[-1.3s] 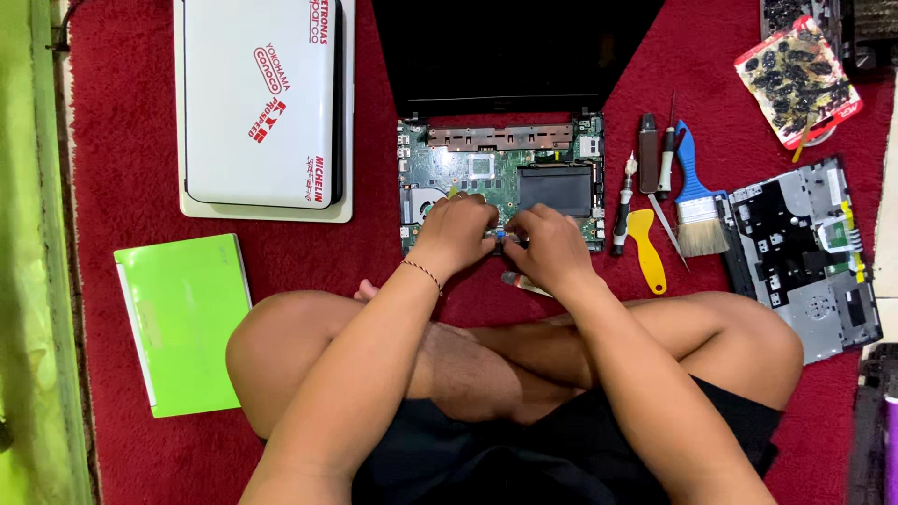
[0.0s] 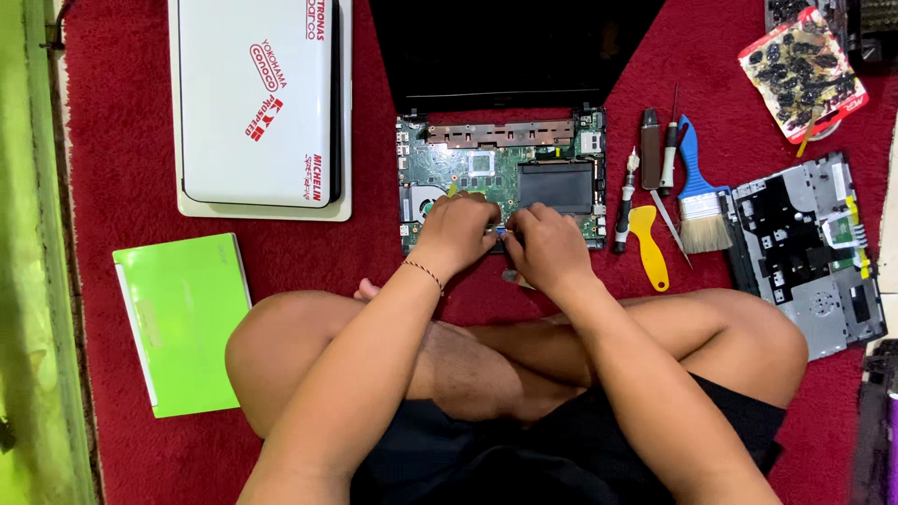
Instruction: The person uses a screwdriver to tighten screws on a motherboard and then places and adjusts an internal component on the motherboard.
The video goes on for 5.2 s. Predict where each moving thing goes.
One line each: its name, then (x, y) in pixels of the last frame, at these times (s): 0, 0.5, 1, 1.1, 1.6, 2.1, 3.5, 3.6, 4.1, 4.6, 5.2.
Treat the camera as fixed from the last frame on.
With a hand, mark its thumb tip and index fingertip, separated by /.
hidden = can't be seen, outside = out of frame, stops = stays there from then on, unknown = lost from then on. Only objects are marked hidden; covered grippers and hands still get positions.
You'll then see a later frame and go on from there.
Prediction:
left hand: (492, 233)/(491, 227) (490, 236)/(487, 238) (468, 209)/(474, 203) (455, 206)/(461, 199) (441, 216)/(450, 201) (417, 211)/(423, 210) (423, 201)/(432, 209) (424, 200)/(432, 209) (424, 214)/(429, 219) (425, 220)/(429, 225) (426, 223)/(429, 224)
right hand: (510, 238)/(515, 230) (512, 244)/(513, 243) (523, 249)/(516, 236) (523, 245)/(515, 235) (512, 240)/(510, 226) (463, 240)/(463, 232) (454, 235)/(457, 226) (454, 233)/(455, 227) (452, 240)/(456, 233) stops

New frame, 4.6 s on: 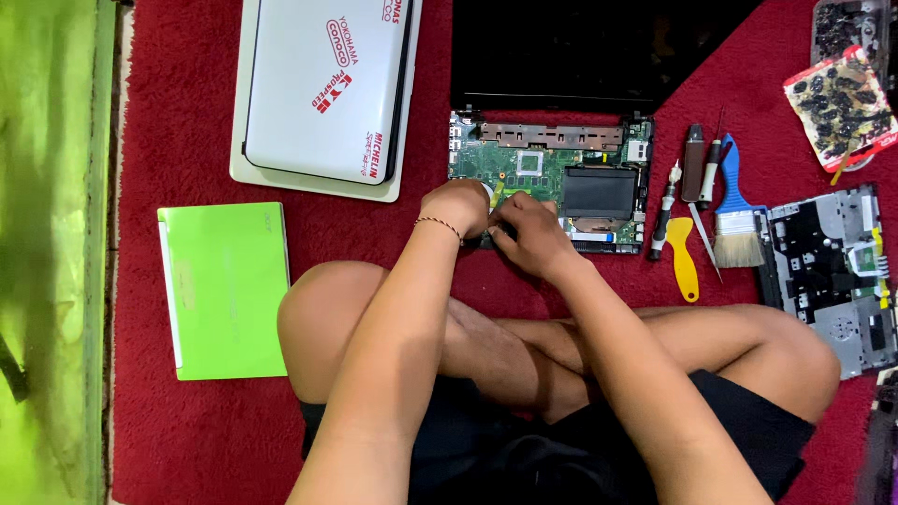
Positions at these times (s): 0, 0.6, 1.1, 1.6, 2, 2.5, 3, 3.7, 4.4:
left hand: (475, 210)/(474, 216) (474, 213)/(473, 217) (471, 190)/(471, 192) (454, 154)/(458, 150) (450, 147)/(447, 136) (464, 145)/(446, 132) (467, 146)/(449, 132) (464, 145)/(446, 131) (458, 146)/(447, 133)
right hand: (491, 236)/(494, 225) (490, 236)/(494, 228) (494, 220)/(495, 205) (482, 137)/(476, 124) (479, 154)/(476, 144) (479, 153)/(477, 144) (478, 150)/(486, 131) (481, 145)/(487, 134) (482, 142)/(488, 134)

